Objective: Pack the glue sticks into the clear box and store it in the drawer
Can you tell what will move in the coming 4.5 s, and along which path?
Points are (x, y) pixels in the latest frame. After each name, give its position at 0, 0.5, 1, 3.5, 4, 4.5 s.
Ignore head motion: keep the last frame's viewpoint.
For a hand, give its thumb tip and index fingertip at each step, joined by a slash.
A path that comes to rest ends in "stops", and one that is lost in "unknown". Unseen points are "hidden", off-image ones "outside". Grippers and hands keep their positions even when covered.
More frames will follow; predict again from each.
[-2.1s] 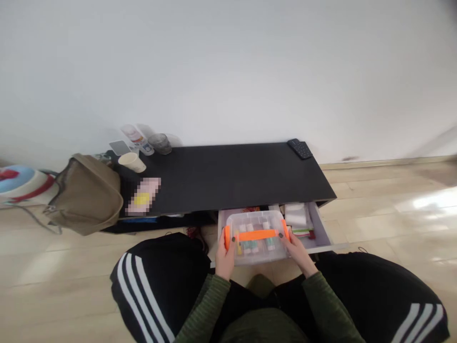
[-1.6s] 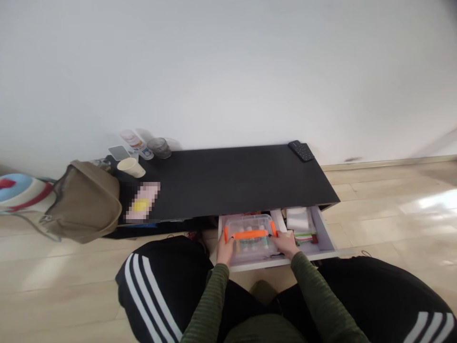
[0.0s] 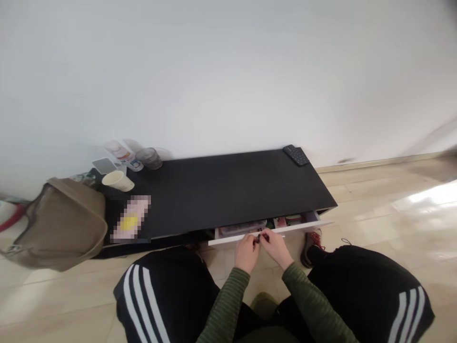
clear plastic box with orange latches: (241, 230) (241, 230) (241, 230) (241, 230) (246, 247) (254, 262)
clear lid with orange handle: (241, 228) (241, 228) (241, 228) (241, 228) (246, 240) (253, 251)
white drawer: (268, 230) (268, 224) (276, 245) stops
left hand: (255, 243)/(258, 243) (247, 238)/(248, 230) (220, 241)/(223, 203) unknown
right hand: (262, 237)/(259, 239) (261, 241)/(255, 231) (295, 242)/(282, 209) (263, 250)/(260, 248) (266, 241)/(265, 234) (268, 239)/(272, 238)

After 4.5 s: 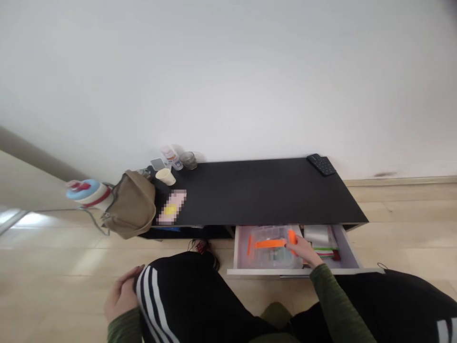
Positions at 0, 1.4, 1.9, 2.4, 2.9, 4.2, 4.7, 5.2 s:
clear plastic box with orange latches: (271, 250) (291, 210) (276, 196) (275, 193) (276, 192) (252, 178) stops
clear lid with orange handle: (271, 244) (292, 204) (276, 188) (274, 187) (276, 185) (297, 170) stops
white drawer: (296, 252) hidden (283, 227) stops
green glue stick: hidden hidden hidden hidden hidden (260, 178) (256, 183) (252, 188)
green glue stick: hidden hidden hidden hidden hidden (265, 176) (259, 179) (253, 181)
white cap: hidden hidden hidden hidden hidden (256, 175) (256, 175) (248, 187)
white cap: hidden hidden hidden hidden hidden (263, 172) (255, 176) (248, 181)
right hand: (287, 246)/(290, 245) (318, 208)/(318, 201) (299, 189)/(299, 191) (299, 186)/(297, 192) (296, 175)/(296, 168) (308, 187)/(299, 185) (258, 180)/(257, 178) (249, 189)/(252, 184)

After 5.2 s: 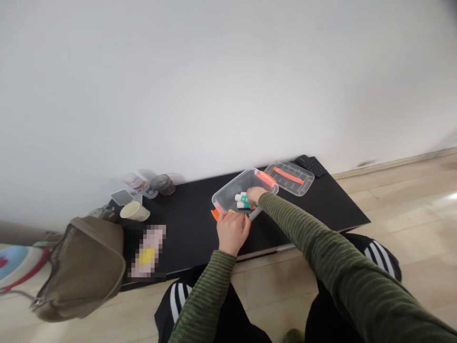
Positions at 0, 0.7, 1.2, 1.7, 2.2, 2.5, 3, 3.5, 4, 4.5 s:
green glue stick: (251, 202) (251, 202) (251, 202) (251, 202) (251, 202) (251, 202) (251, 202) (243, 208) hidden hidden
green glue stick: (244, 205) (264, 218) (287, 220) (298, 205) (282, 198) (276, 202) (280, 198) (281, 200) stops
green glue stick: (244, 197) (262, 210) (285, 217) (299, 202) (285, 196) (280, 197) (284, 194) (286, 199) stops
white cap: (251, 199) (251, 199) (251, 199) (251, 199) (251, 199) (251, 199) (251, 199) (238, 209) (233, 205) (228, 202)
white cap: (239, 205) (252, 222) (273, 220) (275, 216) (277, 213) (277, 210) (278, 207) hidden hidden hidden
white cap: (238, 197) (254, 212) hidden hidden hidden hidden (272, 198) hidden hidden hidden
left hand: (246, 216)/(246, 225) (257, 221)/(256, 203) (283, 221)/(279, 218) unknown
right hand: (241, 207)/(244, 200) (270, 214)/(258, 206) (285, 225)/(276, 216) (299, 210)/(294, 205) (286, 205)/(285, 195) (282, 207)/(280, 195) (285, 199)/(282, 188) (246, 203)/(242, 200) (235, 218)/(236, 213) (236, 212)/(236, 205)

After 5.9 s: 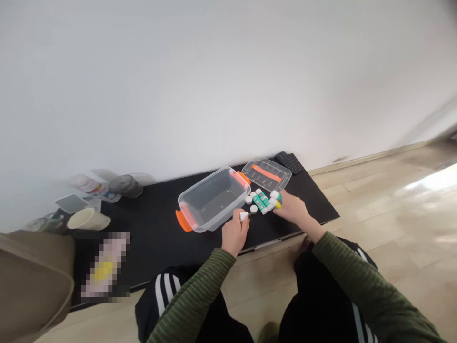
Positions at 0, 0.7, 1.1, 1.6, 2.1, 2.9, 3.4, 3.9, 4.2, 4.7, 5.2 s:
yellow glue stick: (277, 204) (276, 211) (275, 211) (272, 206) (267, 205) (267, 205) (267, 205) (267, 205) (267, 205) (266, 203) (269, 201)
left hand: (249, 218)/(246, 216) (250, 221)/(248, 212) (249, 219)/(250, 205) (247, 217)/(248, 203) (246, 217)/(249, 204) (255, 247)/(248, 260) (231, 203)/(234, 227) (233, 207)/(240, 221) (238, 214)/(240, 205) (240, 214)/(237, 210) (241, 214)/(239, 210)
right hand: (274, 210)/(278, 200) (271, 203)/(276, 199) (271, 203)/(276, 197) (272, 214)/(277, 198) (275, 215)/(274, 201) (264, 252)/(269, 256) (266, 196)/(274, 223) (274, 195)/(276, 213) (271, 207)/(273, 207) (266, 208)/(272, 211) (270, 206)/(274, 207)

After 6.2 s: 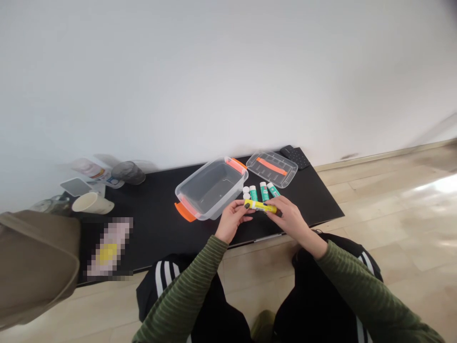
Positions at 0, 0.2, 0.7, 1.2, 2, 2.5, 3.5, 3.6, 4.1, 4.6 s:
yellow glue stick: (264, 207) (265, 207) (270, 211) (275, 222) (288, 194) (284, 199) stops
green glue stick: (274, 191) (274, 191) (274, 191) (274, 191) (274, 191) (271, 195) (260, 209) (259, 210) (264, 209) (262, 213)
yellow cap: (248, 203) (248, 203) (252, 208) (262, 214) (282, 190) (278, 192) stops
left hand: (249, 205)/(248, 202) (251, 207)/(250, 199) (253, 211)/(252, 205) (259, 218)/(259, 208) (245, 211)/(248, 204) (244, 210)/(246, 203) (242, 201)/(244, 199) (243, 202)/(244, 199) (246, 204)/(247, 198) (248, 207)/(250, 200)
right hand: (269, 211)/(264, 205) (269, 211)/(263, 205) (270, 214)/(264, 207) (268, 227)/(265, 225) (285, 201)/(286, 198) (273, 198)/(275, 197) (265, 214)/(262, 209) (264, 218)/(260, 211) (268, 215)/(261, 205) (265, 218)/(260, 211)

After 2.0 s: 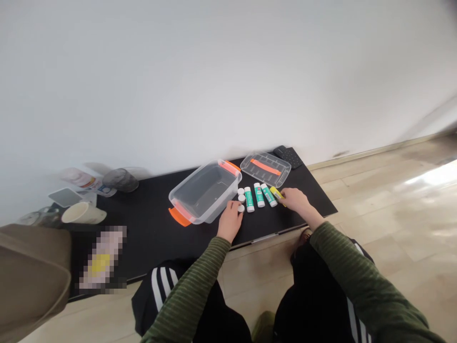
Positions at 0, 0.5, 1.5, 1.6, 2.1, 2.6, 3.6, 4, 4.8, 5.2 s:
green glue stick: (269, 195) (263, 195) (252, 209) (250, 210) (255, 209) (253, 213) (285, 197) (276, 196) (281, 199) (281, 199)
green glue stick: (259, 195) (259, 195) (259, 195) (259, 195) (259, 195) (259, 195) (259, 195) (259, 195) (249, 191) (242, 195)
white cap: (241, 208) (239, 208) (236, 201) (237, 201) (241, 204) (242, 207) (278, 191) (271, 191) stops
left hand: (241, 213)/(243, 206) (239, 212)/(241, 205) (237, 203)/(238, 201) (238, 204)/(239, 201) (240, 205)/(241, 199) (242, 208)/(244, 202) (240, 210)/(248, 198) (241, 210)/(248, 200) (240, 211)/(244, 203) (236, 202)/(237, 200)
right hand: (280, 200)/(281, 198) (268, 198)/(270, 197) (259, 214)/(256, 209) (259, 218)/(254, 212) (262, 215)/(256, 206) (260, 219)/(255, 212) (288, 202)/(290, 200) (275, 197)/(274, 195) (253, 199)/(258, 198) (256, 202)/(258, 200)

